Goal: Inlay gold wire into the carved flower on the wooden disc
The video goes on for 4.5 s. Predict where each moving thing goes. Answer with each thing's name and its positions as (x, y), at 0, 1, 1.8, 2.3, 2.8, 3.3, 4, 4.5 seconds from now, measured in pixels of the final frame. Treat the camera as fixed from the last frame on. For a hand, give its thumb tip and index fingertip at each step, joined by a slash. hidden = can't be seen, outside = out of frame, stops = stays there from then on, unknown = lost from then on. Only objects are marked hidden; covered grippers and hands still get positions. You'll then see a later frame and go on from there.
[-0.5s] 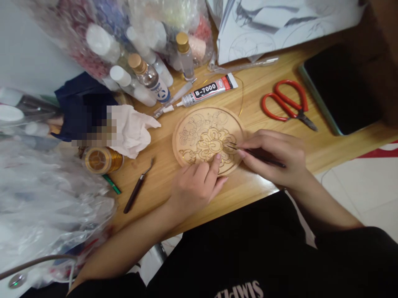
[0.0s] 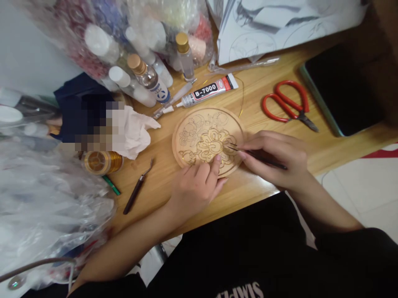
black tweezers: (257, 155) (258, 156) (258, 153) (259, 152) (259, 152) (258, 153) (259, 138) (240, 160)
left hand: (224, 176)/(219, 157) (222, 176)/(219, 157) (221, 177)/(219, 157) (222, 176)/(219, 157) (222, 176)/(219, 157) (223, 176)/(219, 157) (218, 182)/(216, 167) (220, 180)/(216, 168)
right hand: (239, 156)/(240, 154) (241, 155)/(240, 154) (241, 154)/(241, 151) (242, 154)/(243, 150) (241, 153)/(243, 151) (241, 153)/(241, 152) (262, 144)/(255, 127) (236, 162)/(226, 158)

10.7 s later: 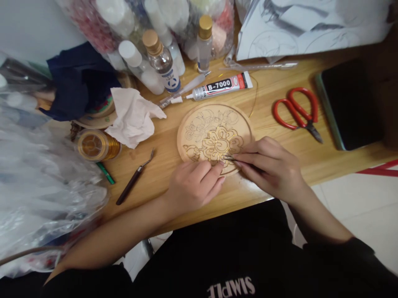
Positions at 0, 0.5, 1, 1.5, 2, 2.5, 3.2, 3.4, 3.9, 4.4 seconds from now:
black tweezers: (249, 163) (248, 164) (256, 160) (291, 141) (285, 140) stops
left hand: (221, 176)/(222, 165) (221, 177)/(222, 165) (221, 178)/(223, 166) (243, 208)/(239, 210) unknown
right hand: (238, 164)/(233, 160) (237, 163)/(232, 160) (245, 161)/(240, 156) (285, 139)/(277, 134) (279, 141)/(272, 136) stops

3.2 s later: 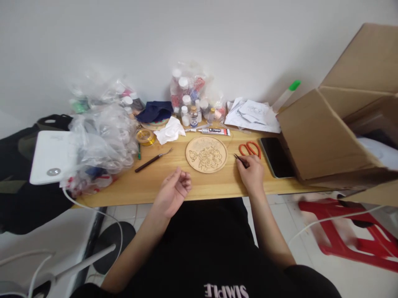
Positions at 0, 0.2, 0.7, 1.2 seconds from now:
left hand: (184, 166)/(182, 177) (194, 169)/(198, 174) (218, 181)/(212, 183) (221, 178)/(228, 179)

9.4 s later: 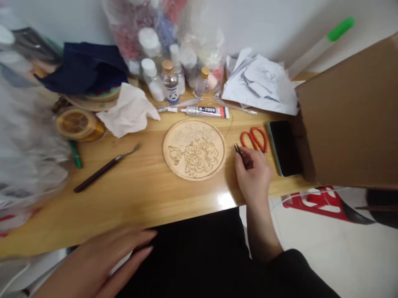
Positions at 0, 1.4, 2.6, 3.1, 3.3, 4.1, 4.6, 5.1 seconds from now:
black tweezers: (243, 157) (236, 144) (234, 145) (234, 145) (234, 144) (233, 145) (228, 147) (228, 147)
right hand: (239, 154)/(238, 149) (225, 137)/(221, 133) (224, 138)/(219, 137) (224, 138)/(218, 137) (224, 137)/(218, 137) (223, 138)/(218, 138) (220, 140)/(216, 140) (218, 141)/(212, 140)

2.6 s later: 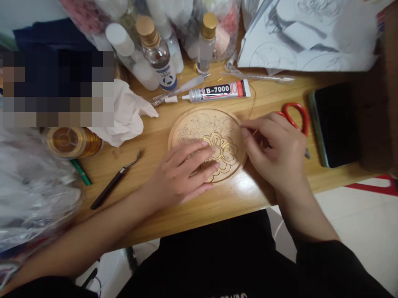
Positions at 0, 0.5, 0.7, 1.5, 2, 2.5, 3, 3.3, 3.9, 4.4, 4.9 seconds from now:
black tweezers: (261, 140) (261, 140) (261, 139) (260, 140) (252, 143) (252, 143) (255, 140) (262, 137) (264, 138) stops
left hand: (209, 183)/(217, 168) (211, 183)/(215, 168) (210, 183)/(215, 168) (211, 182)/(214, 168) (213, 185)/(214, 169) (214, 191)/(214, 170) (214, 190)/(215, 170) (214, 190)/(216, 170) (210, 185)/(214, 167) (211, 185)/(214, 167) (214, 191)/(213, 168)
right hand: (245, 131)/(237, 130) (246, 131)/(237, 129) (245, 131)/(237, 130) (244, 131)/(237, 130) (240, 136)/(234, 134) (238, 138)/(228, 135) (239, 133)/(233, 135) (243, 130)/(237, 135) (245, 131)/(241, 135) (244, 132)/(239, 134) (246, 127)/(240, 132)

